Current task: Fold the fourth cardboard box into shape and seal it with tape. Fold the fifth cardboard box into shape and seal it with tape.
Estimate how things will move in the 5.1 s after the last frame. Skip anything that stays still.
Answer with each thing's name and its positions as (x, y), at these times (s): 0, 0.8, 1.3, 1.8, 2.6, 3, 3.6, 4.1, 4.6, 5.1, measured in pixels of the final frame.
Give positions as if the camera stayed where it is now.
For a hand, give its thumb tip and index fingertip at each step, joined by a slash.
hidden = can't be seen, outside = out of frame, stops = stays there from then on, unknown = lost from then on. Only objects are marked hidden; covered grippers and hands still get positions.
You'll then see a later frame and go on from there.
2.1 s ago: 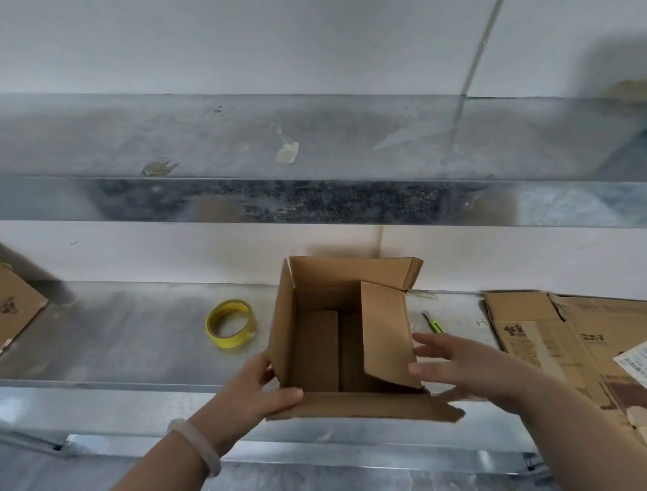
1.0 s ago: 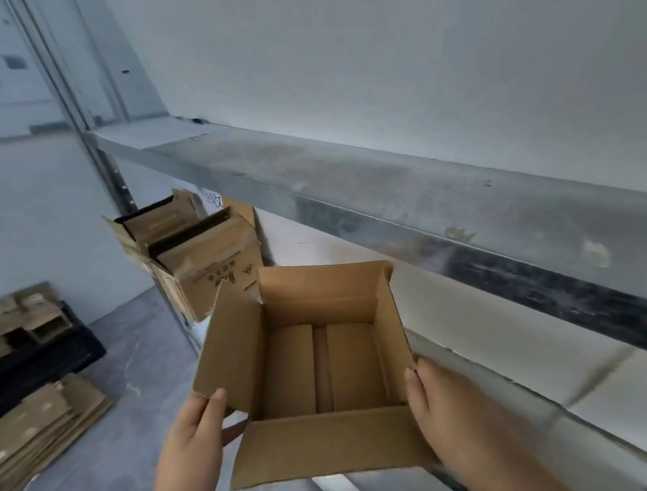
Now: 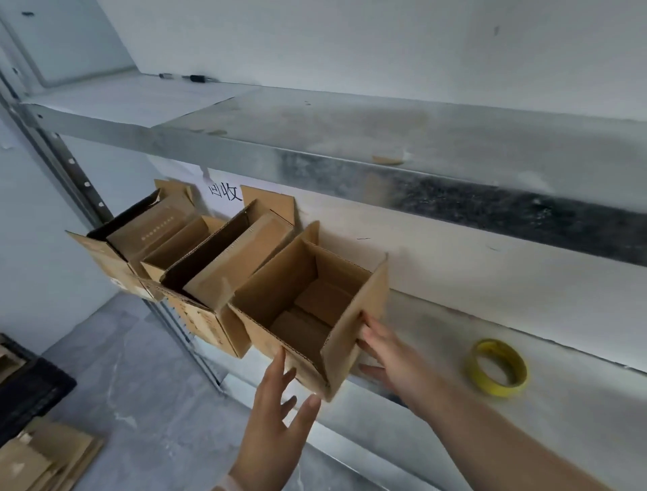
plain brown cardboard box: (311, 309) (504, 360) hidden hidden hidden hidden hidden hidden hidden hidden
left hand: (321, 392)/(283, 341) outside outside outside outside outside outside unknown
right hand: (362, 325)/(358, 309) outside outside outside unknown

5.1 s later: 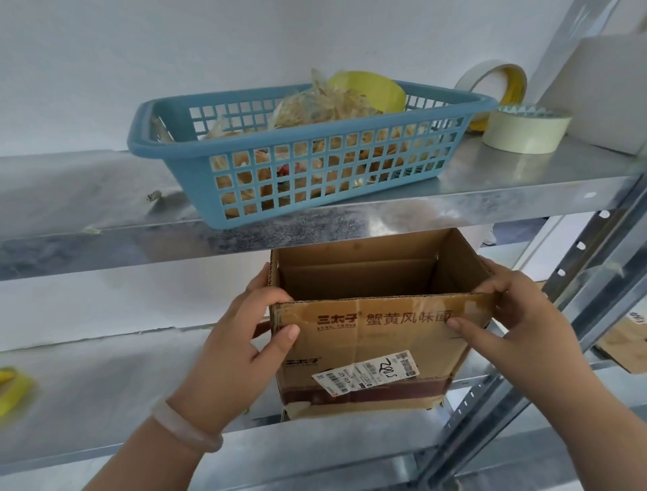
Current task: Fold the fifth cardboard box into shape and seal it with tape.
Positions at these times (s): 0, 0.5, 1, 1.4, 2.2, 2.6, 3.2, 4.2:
printed cardboard box with shipping label: (376, 324) (370, 328) (367, 337) (365, 338) (357, 339) (355, 344) (351, 343) (353, 362)
left hand: (299, 322)/(296, 306) (300, 330)/(304, 306) (302, 347)/(311, 336) (293, 345)/(298, 341) (287, 373)/(293, 365) (291, 359)/(295, 354) (289, 341)/(287, 339) (295, 373)/(292, 332)
right hand: (449, 328)/(470, 301) (459, 344)/(467, 334) (455, 368)/(461, 355) (444, 280)/(433, 272) (394, 252)/(412, 257) (387, 256)/(405, 255) (415, 325)/(406, 308) (410, 376)/(407, 325)

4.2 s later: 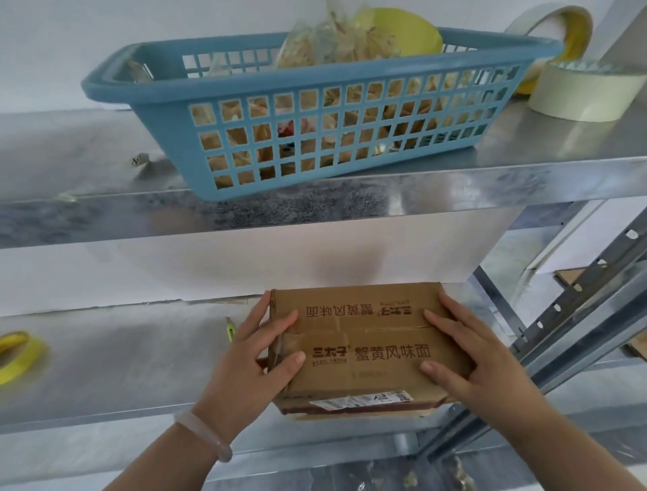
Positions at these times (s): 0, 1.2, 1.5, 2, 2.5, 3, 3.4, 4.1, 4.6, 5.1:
printed cardboard box with shipping label: (362, 346) (358, 327) (354, 328) (350, 333) stops
yellow tape roll: (18, 356) (18, 356) (18, 356) (18, 356) (107, 326) (249, 279) (357, 282) (371, 285) (369, 282) (359, 276)
left hand: (300, 358)/(299, 314) (307, 315)/(301, 285) (306, 316)/(299, 288) unknown
right hand: (423, 368)/(422, 313) (419, 302)/(407, 281) (375, 309)/(378, 273) unknown

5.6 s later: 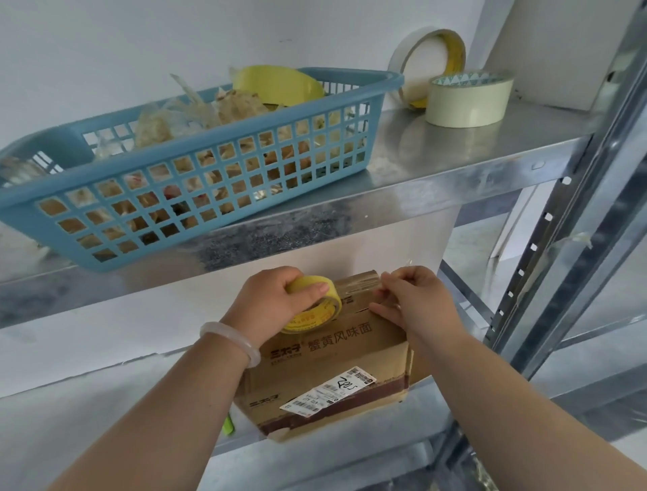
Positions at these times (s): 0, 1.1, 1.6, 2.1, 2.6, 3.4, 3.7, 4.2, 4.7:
yellow tape roll: (309, 304) (326, 299) (323, 302) (321, 298) (266, 310) (200, 376) (208, 374) (200, 373) (218, 367)
left hand: (325, 282)/(304, 300) (333, 284)/(322, 297) (326, 289)/(321, 296) (327, 284)/(317, 298) (297, 302)/(264, 303) (219, 344)/(203, 365) (225, 344)/(212, 364) (216, 350)/(221, 343) (233, 375)/(236, 345)
right hand: (381, 272)/(388, 277) (406, 306)/(409, 307) (377, 319)/(398, 318) (334, 320)/(354, 252) (336, 336)/(343, 274) (336, 328)/(327, 291) (291, 347)/(305, 297) (220, 398)/(240, 330) (218, 398)/(242, 331)

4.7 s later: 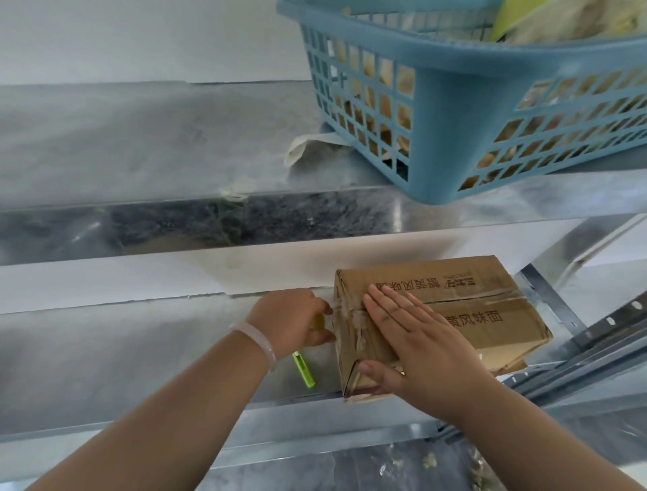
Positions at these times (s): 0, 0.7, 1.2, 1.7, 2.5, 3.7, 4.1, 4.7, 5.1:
printed cardboard box with shipping label: (435, 322) (435, 322) (435, 322) (435, 322) (435, 322) (435, 322) (435, 322) (436, 325) (405, 328)
yellow tape roll: (316, 322) (293, 335) (295, 324) (292, 321) (296, 338) hidden (256, 343) stops
green utility knife: (302, 368) (302, 368) (289, 348) (323, 389) (341, 341) (426, 334) hidden hidden hidden
left hand: (337, 333)/(332, 302) (321, 326)/(321, 308) (325, 307)/(323, 307) (317, 310)/(320, 303) (317, 315)/(317, 314) (278, 301)/(279, 302) (283, 363)/(278, 372) (303, 323)/(298, 294) (346, 280)/(324, 278)
right hand: (358, 358)/(367, 292) (359, 362)/(367, 294) (286, 385)/(279, 347) (333, 420)/(321, 398) (344, 375)/(351, 325) (444, 382)/(437, 321) (531, 339)/(516, 334) (523, 268)/(502, 276) (473, 278)/(454, 292)

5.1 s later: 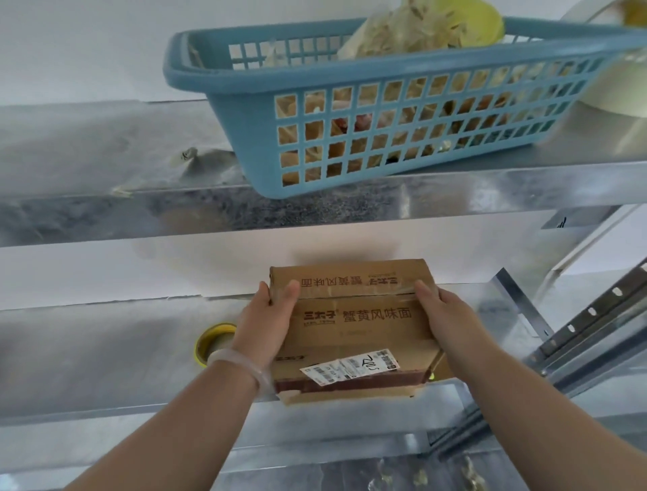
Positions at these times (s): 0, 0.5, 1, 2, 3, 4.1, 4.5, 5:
printed cardboard box with shipping label: (354, 329) (347, 331) (341, 330) (352, 330) (351, 340) (330, 344) (308, 344) (289, 339)
left hand: (293, 280)/(281, 280) (282, 286)/(294, 287) (282, 287)/(294, 286) (282, 286)/(295, 289) (289, 373)/(280, 325) (289, 382)/(260, 293) (277, 403)/(233, 325) (222, 355)/(225, 330)
right hand: (417, 280)/(403, 295) (434, 357)/(426, 356) (422, 358)/(421, 338) (413, 285)/(403, 293) (375, 298)/(369, 260) (334, 403)/(373, 297) (328, 391)/(328, 325) (309, 403)/(318, 328)

